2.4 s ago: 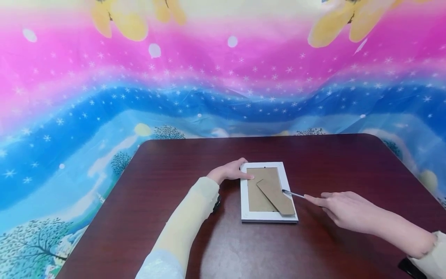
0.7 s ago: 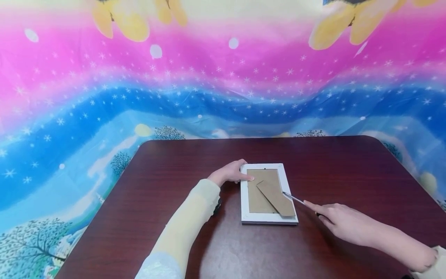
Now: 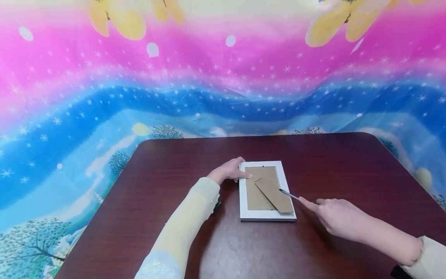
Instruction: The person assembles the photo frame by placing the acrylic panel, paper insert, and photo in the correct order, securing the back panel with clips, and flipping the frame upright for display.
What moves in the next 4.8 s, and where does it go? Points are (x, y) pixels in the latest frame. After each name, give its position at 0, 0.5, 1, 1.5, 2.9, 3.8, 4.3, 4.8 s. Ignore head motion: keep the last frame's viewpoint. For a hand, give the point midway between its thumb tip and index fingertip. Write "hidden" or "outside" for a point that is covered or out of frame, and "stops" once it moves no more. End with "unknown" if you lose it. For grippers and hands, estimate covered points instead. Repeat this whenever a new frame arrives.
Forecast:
screwdriver with black and yellow handle: (312, 206) (311, 199) (312, 196) (313, 186) (289, 173) (289, 175) (290, 179) (290, 185)
right hand: (312, 207) (312, 202) (310, 198) (310, 187) (287, 175) (287, 176) (287, 179) (287, 183)

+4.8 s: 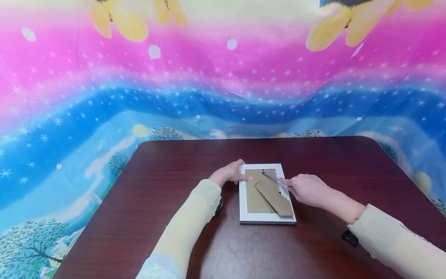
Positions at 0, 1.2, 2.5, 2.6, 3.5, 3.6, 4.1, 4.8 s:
screwdriver with black and yellow handle: (290, 188) (293, 181) (281, 191) (279, 191) (277, 189) (277, 189) (280, 193) (282, 193)
right hand: (287, 186) (289, 182) (277, 194) (276, 193) (274, 191) (275, 191) (278, 196) (281, 194)

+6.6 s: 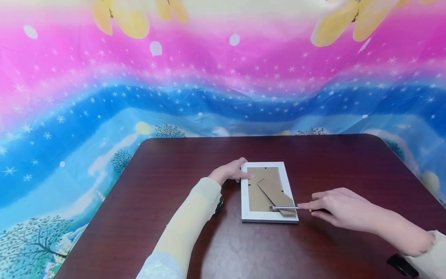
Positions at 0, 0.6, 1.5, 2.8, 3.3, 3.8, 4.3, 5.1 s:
screwdriver with black and yellow handle: (313, 208) (318, 210) (317, 210) (314, 203) (312, 183) (325, 178) (330, 178) (331, 181)
right hand: (309, 212) (314, 214) (312, 214) (307, 208) (310, 186) (321, 181) (328, 179) (331, 183)

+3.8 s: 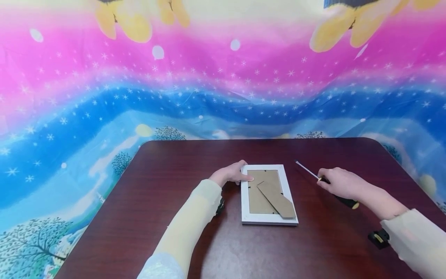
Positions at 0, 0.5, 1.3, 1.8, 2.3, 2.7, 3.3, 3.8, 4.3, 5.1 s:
right hand: (320, 183) (327, 181) (330, 186) (329, 188) (330, 189) (331, 187) (304, 181) (291, 179) (285, 178) (286, 178)

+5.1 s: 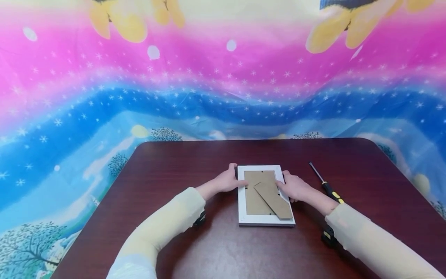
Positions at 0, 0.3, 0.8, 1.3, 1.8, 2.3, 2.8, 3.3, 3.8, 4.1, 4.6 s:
white photo frame with brown cardboard back: (265, 195) (265, 195) (264, 195) (265, 193) (265, 192) (267, 189) (265, 189) (262, 189) (260, 190) stops
left hand: (244, 173) (243, 187) (244, 194) (244, 192) (246, 193) (254, 190) (257, 186) (261, 184) (265, 185) (266, 188) (267, 190)
right hand: (282, 178) (282, 178) (283, 178) (282, 178) (282, 178) (281, 178) (279, 175) (274, 155) (265, 144) (261, 143) (258, 148)

